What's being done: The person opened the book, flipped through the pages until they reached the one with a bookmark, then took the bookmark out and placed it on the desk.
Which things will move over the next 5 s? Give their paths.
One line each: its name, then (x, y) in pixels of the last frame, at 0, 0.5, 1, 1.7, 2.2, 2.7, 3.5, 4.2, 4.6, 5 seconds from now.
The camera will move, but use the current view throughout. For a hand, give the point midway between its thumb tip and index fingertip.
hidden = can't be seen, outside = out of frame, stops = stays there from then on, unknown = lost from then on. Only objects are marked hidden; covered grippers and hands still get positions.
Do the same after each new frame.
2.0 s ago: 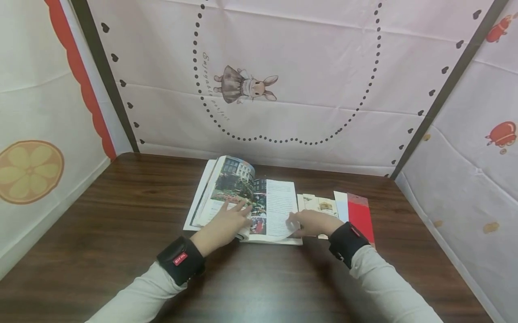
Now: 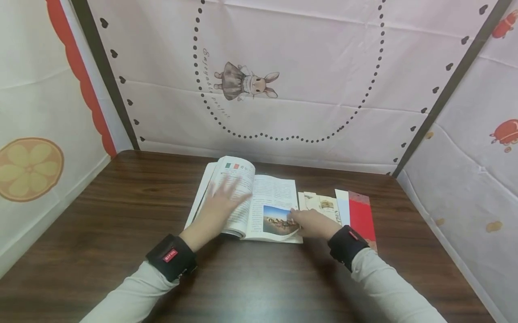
left hand: (228, 201) (240, 215) (250, 222) (242, 211) (226, 196) (236, 214) (246, 216) (239, 212) (217, 189) (228, 204)
right hand: (280, 224) (279, 217) (267, 198) (277, 225) (276, 226) (279, 224) (273, 206) (269, 193) (273, 225) (273, 225)

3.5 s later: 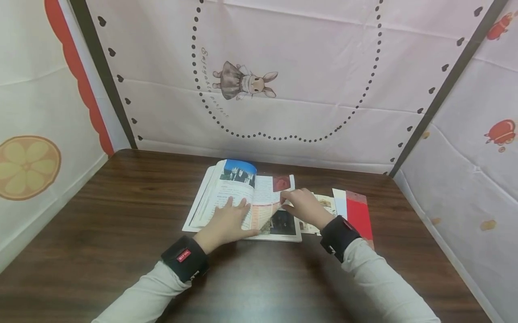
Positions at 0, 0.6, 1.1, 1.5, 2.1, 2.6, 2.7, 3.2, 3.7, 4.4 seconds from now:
yellow bookmark with patterned ends: hidden (261, 207) (261, 207) (261, 207) (256, 201) (293, 200) (310, 200) (365, 222) stops
left hand: (245, 216) (237, 211) (216, 188) (226, 203) (227, 218) (232, 221) (232, 220) (239, 220) stops
right hand: (272, 205) (267, 192) (271, 224) (271, 224) (255, 205) (292, 203) (307, 204) (361, 228) (346, 216) (277, 228)

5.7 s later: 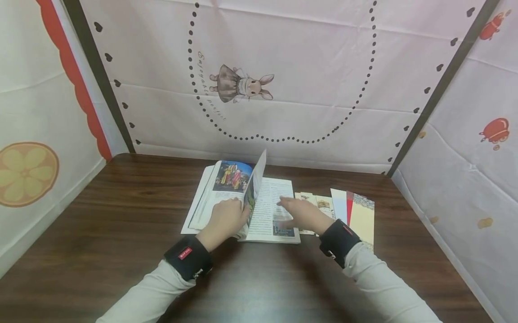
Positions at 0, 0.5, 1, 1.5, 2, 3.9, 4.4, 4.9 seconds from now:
left hand: (234, 211) (225, 194) (218, 192) (236, 217) (244, 226) (232, 215) (243, 224) (246, 223)
right hand: (266, 213) (267, 229) (269, 229) (271, 230) (255, 209) (278, 230) (277, 225) (258, 204)

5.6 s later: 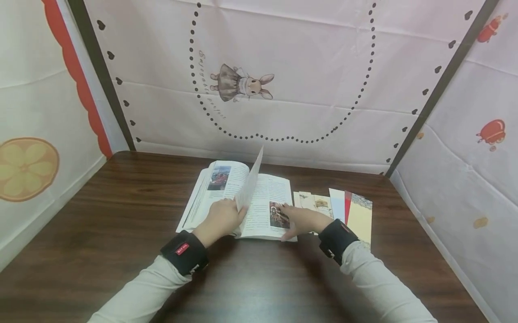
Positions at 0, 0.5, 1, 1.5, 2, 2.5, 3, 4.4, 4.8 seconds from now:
left hand: (232, 209) (221, 202) (225, 211) (230, 215) (231, 218) (239, 226) (235, 213) (227, 212) (223, 224)
right hand: (268, 221) (271, 227) (265, 226) (274, 227) (274, 221) (257, 201) (258, 200) (275, 222) (273, 219)

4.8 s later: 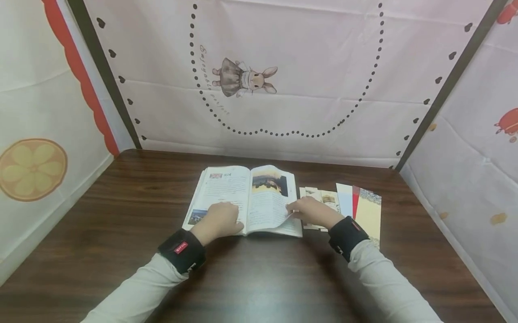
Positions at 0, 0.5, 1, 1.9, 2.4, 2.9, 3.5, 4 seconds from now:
pale green bookmark with blue patterned ends: hidden hidden hidden (259, 194) (259, 194) (257, 194) (272, 199) hidden
left hand: (227, 222) (239, 223) (243, 211) (237, 210) (234, 214) stops
right hand: (278, 216) (272, 207) (267, 191) (266, 213) (263, 208) (256, 198) (274, 208) unknown

